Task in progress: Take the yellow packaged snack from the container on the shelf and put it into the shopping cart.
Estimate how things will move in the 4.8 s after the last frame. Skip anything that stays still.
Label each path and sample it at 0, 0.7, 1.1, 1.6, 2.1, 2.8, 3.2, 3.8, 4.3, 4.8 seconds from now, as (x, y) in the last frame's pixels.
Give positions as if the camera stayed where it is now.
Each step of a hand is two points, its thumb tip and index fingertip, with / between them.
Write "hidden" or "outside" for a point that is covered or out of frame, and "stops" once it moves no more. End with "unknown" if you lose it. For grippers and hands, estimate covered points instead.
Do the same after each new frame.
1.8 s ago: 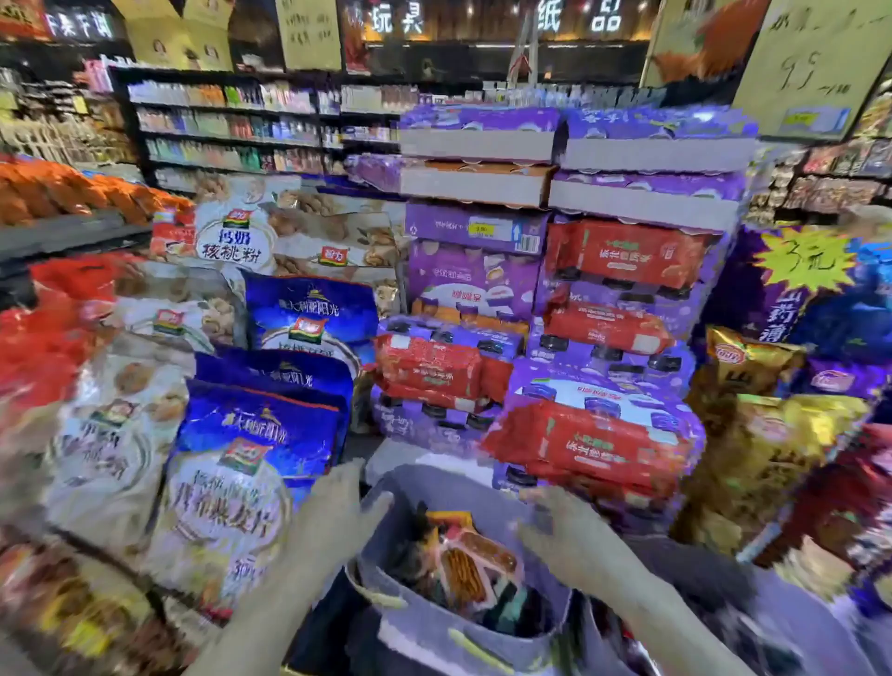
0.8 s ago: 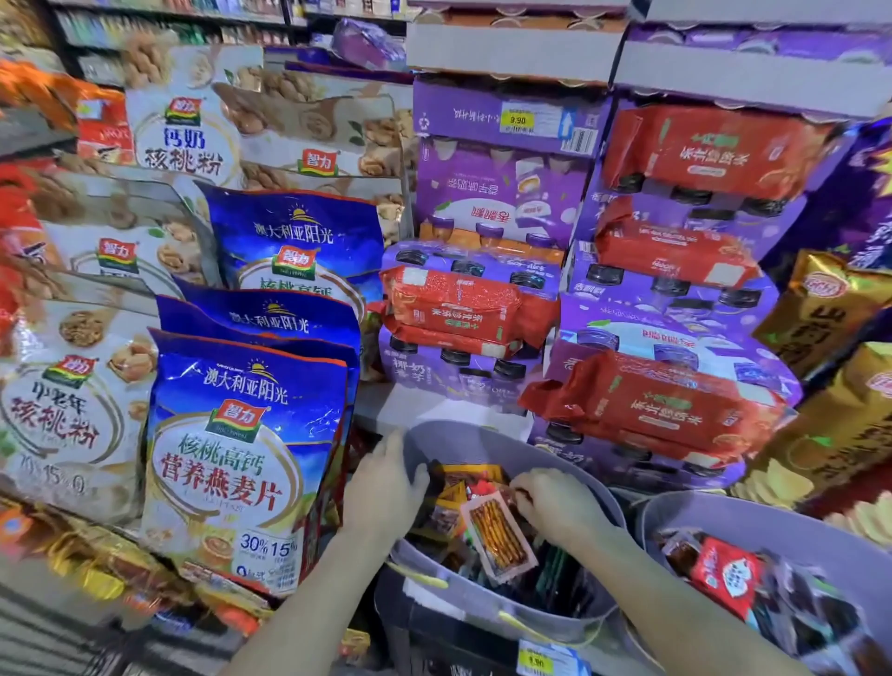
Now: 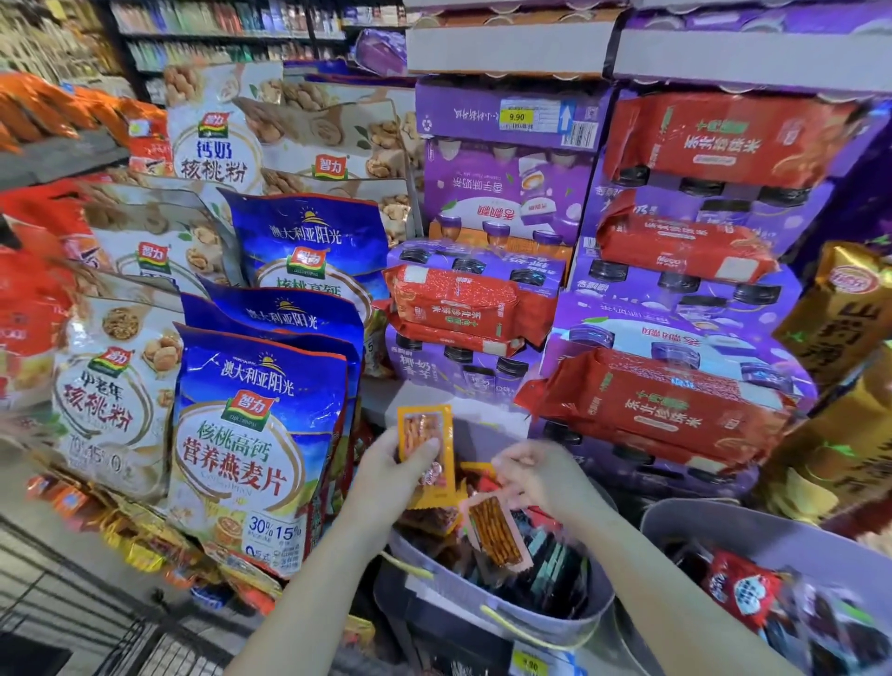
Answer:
bunch of yellow snack packets: (426, 454) (383, 460) (388, 464) (352, 469) (369, 467) (367, 471) (365, 469) (377, 463) (391, 462) (370, 462)
left hand: (433, 438)/(438, 435) (388, 432)/(392, 426) (395, 457)/(389, 438) (350, 456)/(349, 442) (363, 448)/(371, 434) (369, 451)/(362, 442) (366, 450)/(358, 439) (386, 446)/(382, 436) (402, 452)/(389, 441) (374, 450)/(363, 442)
right hand: (494, 460)/(497, 475) (476, 482)/(476, 471) (418, 455)/(420, 452) (437, 516)/(440, 486) (449, 441)/(450, 444) (425, 520)/(453, 533) (440, 524)/(442, 521) (460, 453)/(441, 448) (415, 462)/(409, 455) (450, 501)/(453, 472)

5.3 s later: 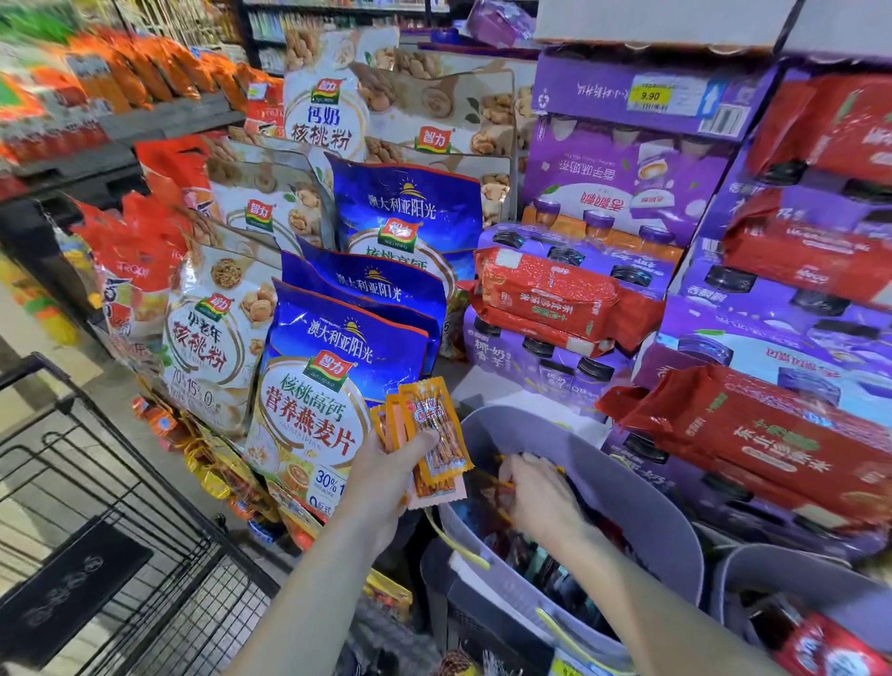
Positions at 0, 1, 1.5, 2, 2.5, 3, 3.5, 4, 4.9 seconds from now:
bunch of yellow snack packets: (425, 438) (470, 436) (435, 432) (433, 432) (407, 433) (228, 583) outside outside outside
single yellow snack packet: hidden hidden (519, 477) (522, 464) (534, 458) (378, 513) outside outside (119, 629)
left hand: (436, 427)/(425, 415) (485, 436)/(469, 420) (449, 424)/(434, 409) (444, 423)/(429, 406) (419, 426)/(405, 412) (237, 581)/(200, 539) outside outside outside
right hand: (517, 494)/(505, 479) (501, 446)/(496, 454) (534, 485)/(538, 472) (548, 481)/(545, 489) (549, 449)/(540, 458) (389, 501)/(377, 505) outside outside (111, 615)/(111, 628)

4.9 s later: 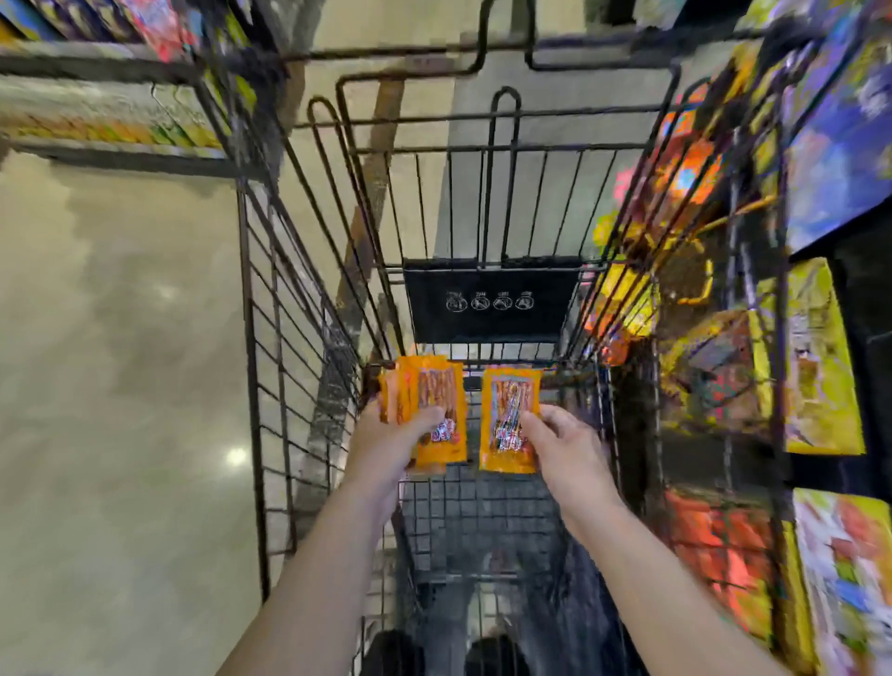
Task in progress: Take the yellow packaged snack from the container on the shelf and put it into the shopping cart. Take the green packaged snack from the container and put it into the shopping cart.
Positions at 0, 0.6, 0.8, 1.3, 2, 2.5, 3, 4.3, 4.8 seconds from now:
bunch of yellow snack packets: (426, 411) (414, 393) (415, 396) (424, 400) (424, 400) (424, 400) (424, 400) hidden hidden
single yellow snack packet: (509, 420) (459, 393) (464, 395) (472, 402) (472, 402) (472, 402) (472, 402) hidden hidden
left hand: (442, 409)/(418, 397) (441, 395)/(407, 384) (443, 398)/(395, 384) (429, 477)/(399, 446) outside unknown
right hand: (522, 409)/(516, 430) (465, 384)/(457, 392) (462, 390)/(461, 383) (501, 472)/(522, 440) outside unknown

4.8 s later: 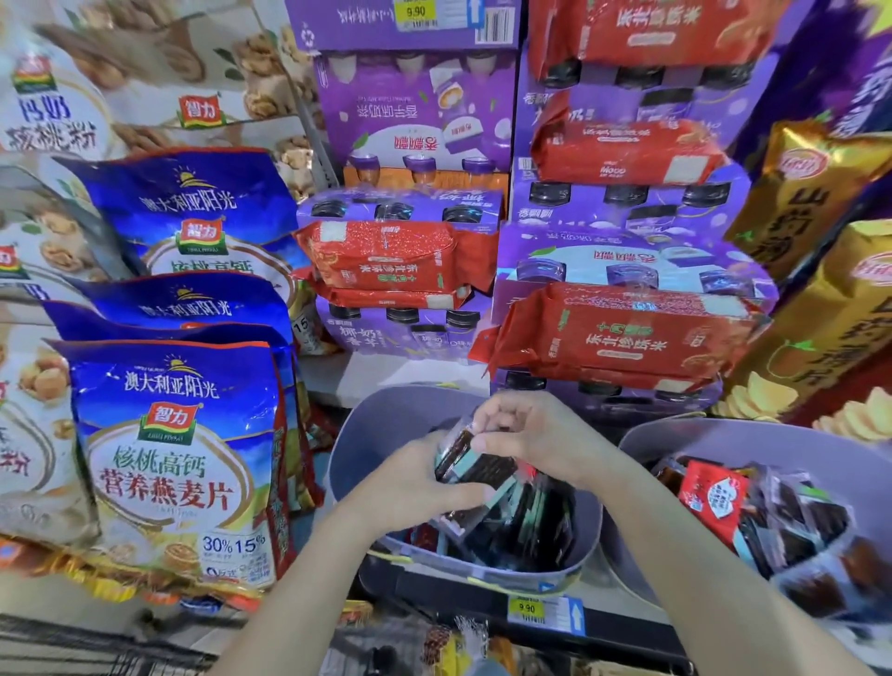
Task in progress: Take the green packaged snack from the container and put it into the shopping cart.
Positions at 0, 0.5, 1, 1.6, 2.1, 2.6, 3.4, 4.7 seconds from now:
bunch of green packets of dark snack sticks: (474, 471) (453, 453) (435, 447) (405, 429) (432, 421) (397, 424) (387, 420) (398, 425)
left hand: (489, 484)/(480, 444) (465, 471)/(453, 443) (453, 449)/(441, 428) (420, 412)/(402, 397) (455, 412)/(439, 402) (421, 425)/(389, 404) (406, 413)/(375, 392) (411, 417)/(386, 401)
right hand: (471, 443)/(476, 433) (488, 429)/(483, 424) (552, 499)/(530, 506) (527, 441)/(516, 446) (468, 431)/(462, 425) (496, 495)/(467, 455) (507, 436)/(505, 440) (500, 496)/(500, 487)

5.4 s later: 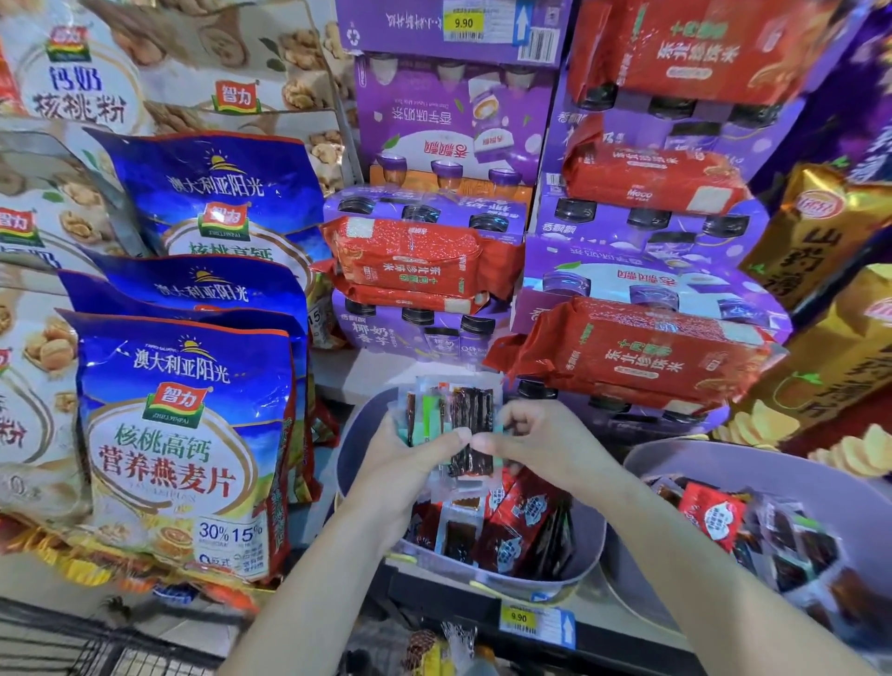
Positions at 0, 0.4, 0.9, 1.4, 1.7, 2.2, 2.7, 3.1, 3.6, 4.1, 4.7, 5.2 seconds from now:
bunch of green packets of dark snack sticks: (453, 428) (438, 434) (429, 431) (419, 423) (445, 435) (427, 437) (419, 433) (370, 426) (169, 648) outside outside outside
single green packet of dark snack sticks: hidden hidden hidden hidden hidden hidden (520, 530) (483, 465) (346, 523) outside outside outside
left hand: (474, 429)/(428, 392) (464, 431)/(416, 397) (442, 426)/(412, 399) (442, 417)/(404, 384) (454, 436)/(430, 403) (451, 437)/(413, 404) (432, 434)/(406, 406) (383, 428)/(357, 406) (181, 641)/(137, 598) outside outside outside
right hand: (469, 440)/(491, 445) (545, 542)/(519, 525) (512, 495)/(506, 494) (514, 429)/(503, 433) (483, 413)/(472, 417) (545, 521)/(521, 504) (514, 508)/(520, 509) (486, 448)/(509, 464) (352, 500)/(348, 499) outside outside outside

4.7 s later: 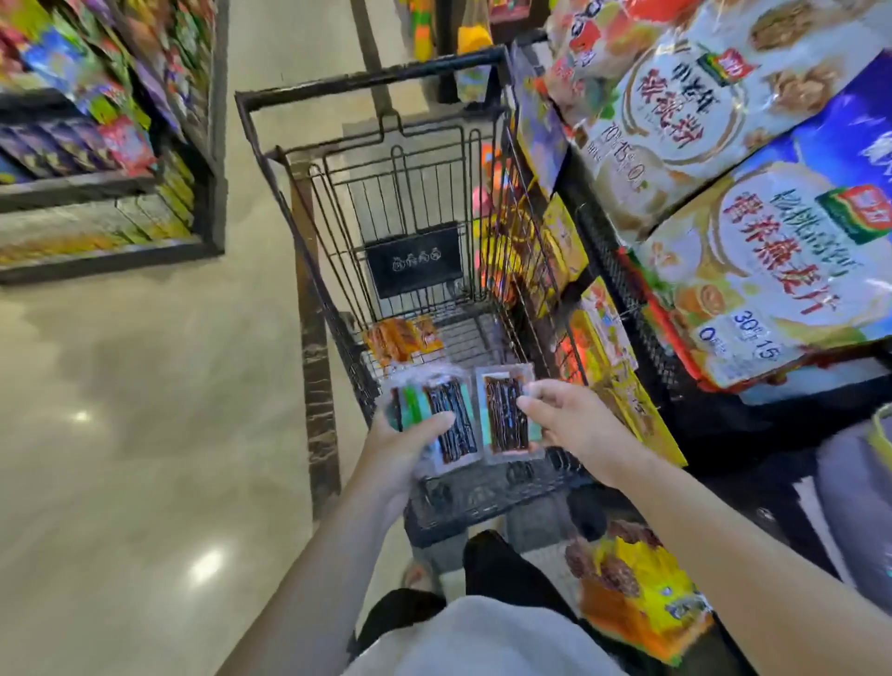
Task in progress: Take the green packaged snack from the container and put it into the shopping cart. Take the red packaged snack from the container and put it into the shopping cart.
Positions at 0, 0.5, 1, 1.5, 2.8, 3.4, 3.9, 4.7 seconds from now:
bunch of green packets of dark snack sticks: (438, 418) (440, 447) (440, 490) (445, 480) (574, 584) hidden hidden hidden
single green packet of dark snack sticks: (506, 413) (481, 423) (470, 470) (484, 461) hidden hidden hidden hidden
left hand: (459, 413)/(414, 392) (458, 438)/(429, 433) (456, 478)/(426, 477) (463, 480)/(413, 474) (702, 482)/(689, 399) outside outside outside
right hand: (516, 398)/(529, 420) (487, 414)/(487, 418) (474, 459)/(474, 459) (492, 463)/(500, 450) (829, 611)/outside outside outside outside

